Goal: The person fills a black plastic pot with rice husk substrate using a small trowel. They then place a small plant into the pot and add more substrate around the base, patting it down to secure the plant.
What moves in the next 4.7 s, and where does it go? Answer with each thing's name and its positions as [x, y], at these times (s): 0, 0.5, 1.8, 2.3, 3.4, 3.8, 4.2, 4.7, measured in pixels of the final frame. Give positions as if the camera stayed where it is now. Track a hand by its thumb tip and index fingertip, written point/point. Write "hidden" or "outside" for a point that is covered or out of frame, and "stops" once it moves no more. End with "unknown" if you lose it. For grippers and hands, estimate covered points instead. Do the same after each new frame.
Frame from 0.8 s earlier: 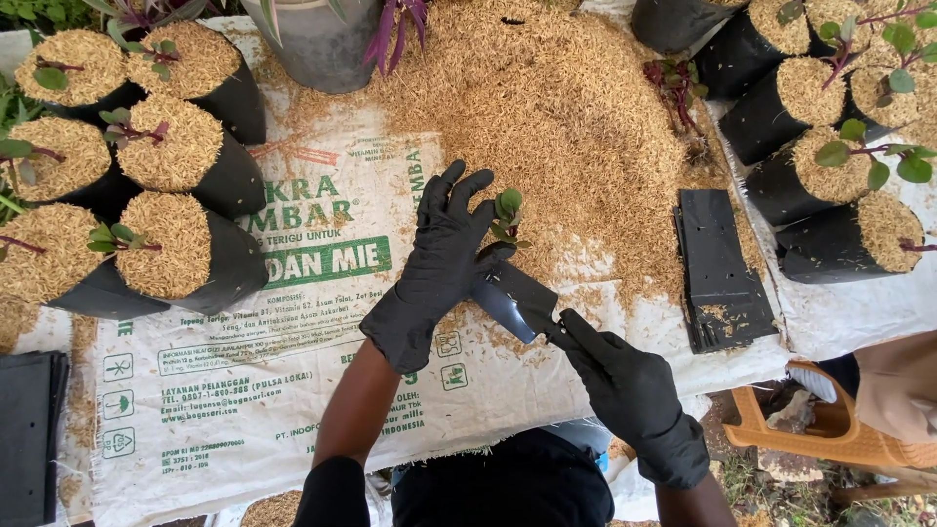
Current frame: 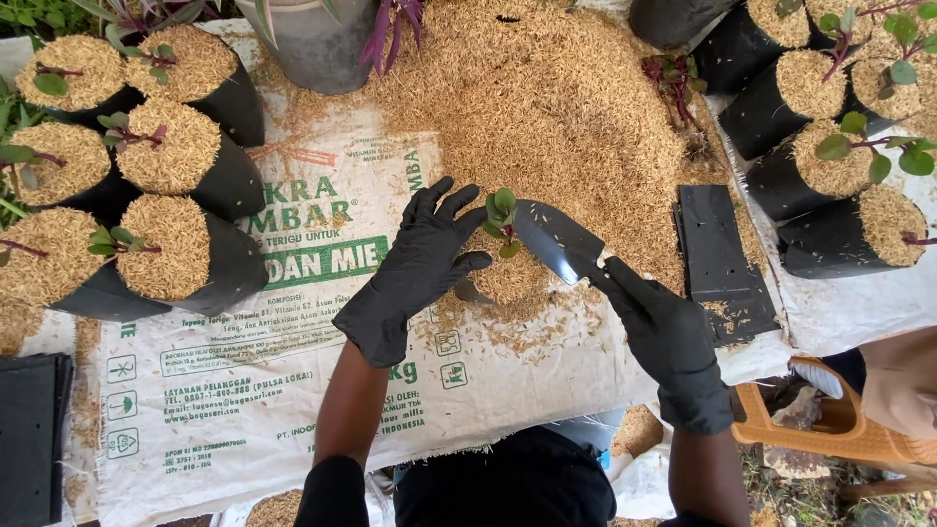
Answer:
small black trowel: [565, 247] [550, 233] [575, 286] [561, 246] [574, 295] [566, 296] [572, 295] [569, 251]
left hand: [494, 258]/[488, 213] [489, 281]/[479, 205] [505, 310]/[493, 213] [495, 297]/[511, 228] [525, 328]/[504, 225] [527, 328]/[505, 222] [487, 285]/[514, 230] [478, 289]/[512, 229]
right hand: [617, 296]/[610, 264] [604, 264]/[591, 228] [632, 345]/[631, 307] [619, 291]/[609, 256] [630, 352]/[626, 313] [626, 352]/[618, 311] [629, 349]/[626, 315] [628, 305]/[619, 269]

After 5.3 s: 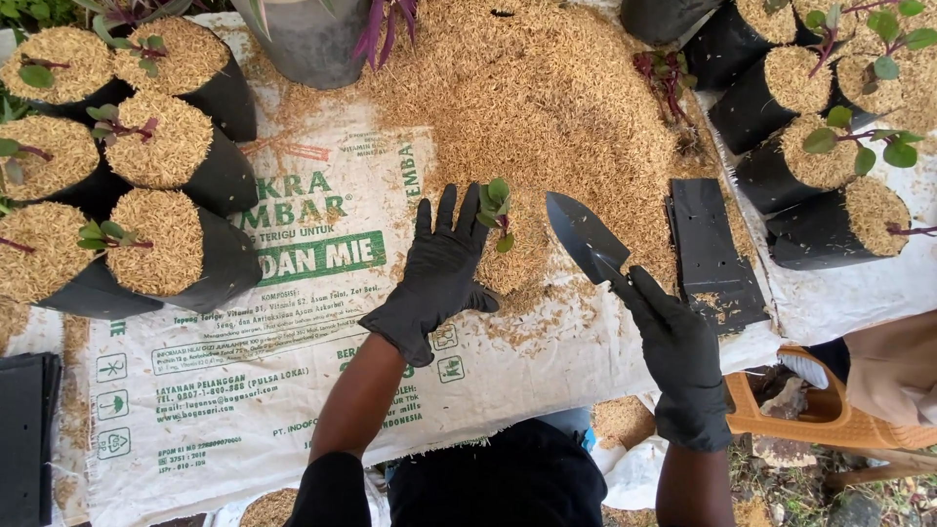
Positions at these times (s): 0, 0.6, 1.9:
small black trowel: [591, 244] [565, 266] [560, 267]
left hand: [478, 299]/[494, 208] [497, 312]/[464, 244] [491, 305]/[436, 232]
right hand: [631, 303]/[635, 270] [577, 326]/[592, 301] [472, 293]/[507, 240]

